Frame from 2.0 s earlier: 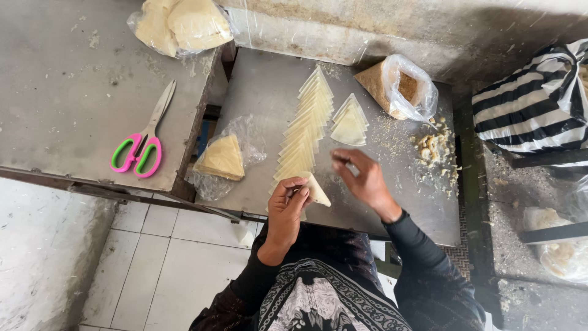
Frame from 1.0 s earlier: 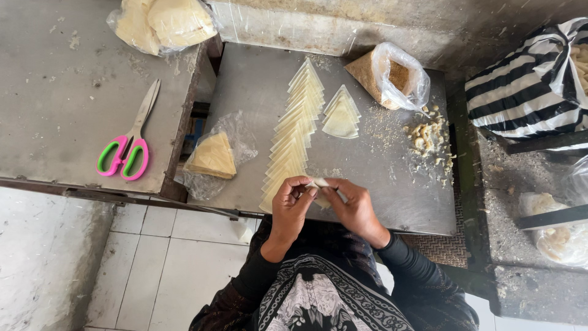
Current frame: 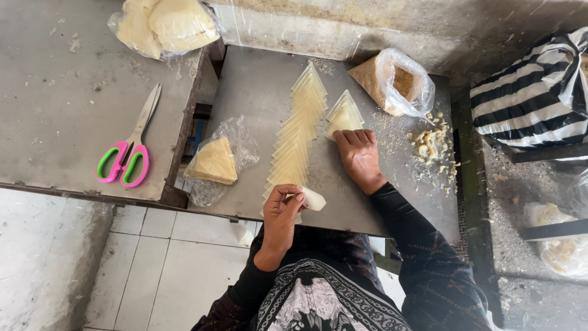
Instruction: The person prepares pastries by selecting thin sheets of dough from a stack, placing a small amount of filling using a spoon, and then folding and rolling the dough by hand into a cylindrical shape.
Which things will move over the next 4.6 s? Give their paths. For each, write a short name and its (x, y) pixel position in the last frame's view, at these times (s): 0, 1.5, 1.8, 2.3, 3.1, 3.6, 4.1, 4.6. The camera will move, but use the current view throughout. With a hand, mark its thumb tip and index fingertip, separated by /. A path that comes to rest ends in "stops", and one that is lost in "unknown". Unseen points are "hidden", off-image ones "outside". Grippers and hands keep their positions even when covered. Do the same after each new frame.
thin triangular dough sheet: (311, 199) (324, 191) (344, 156) (336, 139) (339, 140) (341, 148) stops
left hand: (301, 196)/(299, 191) (305, 195)/(308, 189) (284, 195)/(288, 191) (275, 194)/(277, 190) (291, 197)/(293, 193) (356, 215)/(357, 210) stops
right hand: (343, 142)/(337, 133) (328, 186)/(329, 173) (358, 149)/(356, 144) (345, 151)/(340, 141) (331, 154)/(332, 141) (508, 227)/(506, 222) (576, 244)/(579, 241) (577, 251)/(582, 256)

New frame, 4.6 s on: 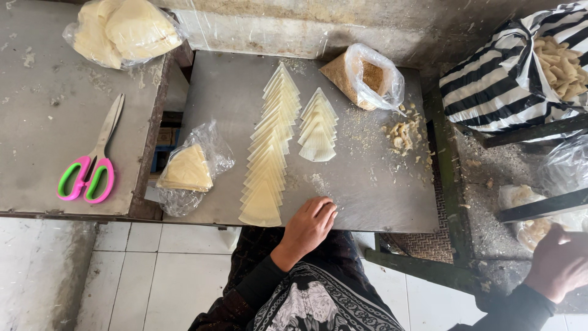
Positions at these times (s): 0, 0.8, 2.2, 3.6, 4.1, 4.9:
left hand: (335, 214)/(333, 206) (336, 213)/(334, 205) (335, 215)/(332, 207) (330, 186)/(317, 166) (327, 153)/(314, 133) (317, 147)/(309, 129)
right hand: (552, 234)/(557, 238) (584, 245)/outside (539, 234)/(545, 236) (522, 242)/(539, 248) (562, 245)/(554, 239) (335, 135)/(325, 127)

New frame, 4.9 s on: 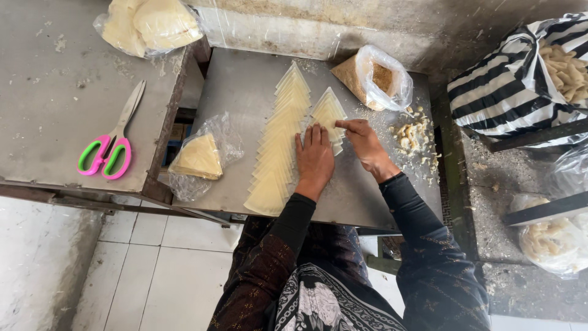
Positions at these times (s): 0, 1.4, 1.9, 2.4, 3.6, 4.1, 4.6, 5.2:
left hand: (328, 144)/(322, 127) (328, 143)/(323, 127) (329, 141)/(322, 128) (329, 141)/(322, 126) (330, 140)/(323, 126) (334, 137)/(337, 130) (261, 163)/(257, 149) (268, 171)/(261, 153)
right hand: (346, 134)/(337, 125) (354, 129)/(328, 123) (348, 108)/(326, 104) (347, 94)/(327, 88) (358, 106)/(345, 98) (365, 132)/(354, 119) (300, 178)/(276, 172) (282, 183)/(276, 175)

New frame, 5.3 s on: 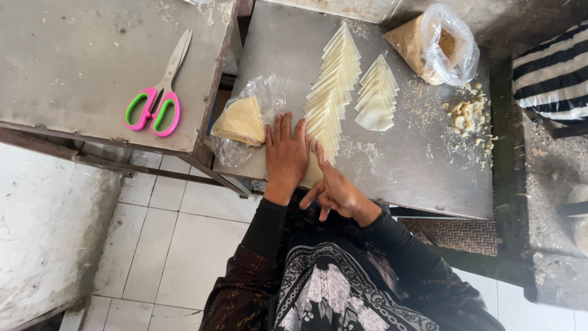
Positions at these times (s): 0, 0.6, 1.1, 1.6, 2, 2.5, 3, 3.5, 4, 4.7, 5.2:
left hand: (309, 137)/(301, 118) (309, 138)/(303, 120) (309, 137)/(303, 120) (308, 137)/(302, 120) (307, 145)/(303, 118) (303, 137)/(304, 118) (303, 136)/(307, 116) (311, 103)/(314, 94) (312, 104)/(313, 98) stops
right hand: (325, 152)/(317, 145) (322, 176)/(327, 146) (320, 175)/(323, 144) (325, 165)/(332, 134) (327, 172)/(312, 149) (323, 156)/(316, 127) (322, 139)/(320, 110) (324, 124)/(321, 102) (327, 113)/(324, 90) (336, 100)/(343, 68) (494, 195)/(490, 177)

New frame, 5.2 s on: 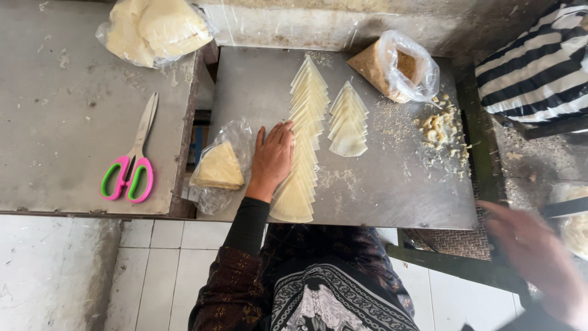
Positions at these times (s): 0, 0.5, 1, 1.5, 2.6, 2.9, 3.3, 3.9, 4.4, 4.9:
left hand: (292, 144)/(292, 137) (295, 145)/(295, 139) (295, 144)/(295, 139) (295, 145)/(294, 139) (295, 145)/(294, 138) (295, 145)/(294, 138) (296, 142)/(296, 136) (292, 121)/(293, 111) (296, 119)/(295, 106) (299, 121)/(298, 108)
right hand: (487, 218)/(481, 197) outside outside (586, 232)/outside (570, 232)/outside (564, 232)/outside outside (345, 153)/(330, 141) (326, 135)/(311, 127) (339, 133)/(315, 121)

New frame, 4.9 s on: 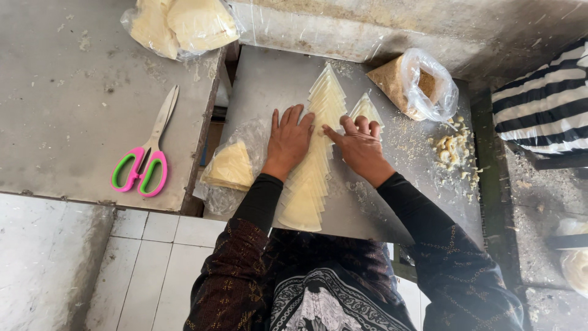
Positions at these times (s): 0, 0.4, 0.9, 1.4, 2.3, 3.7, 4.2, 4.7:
left hand: (311, 128)/(311, 115) (309, 127)/(309, 115) (309, 126)/(310, 114) (311, 121)/(311, 118) (314, 106)/(316, 101) stops
right hand: (350, 144)/(326, 129) (350, 137)/(325, 128) (347, 129)/(320, 124) (350, 108)/(321, 103) (358, 87)/(333, 69) (351, 72)/(329, 64) (350, 65)/(337, 58) (351, 70)/(337, 60)

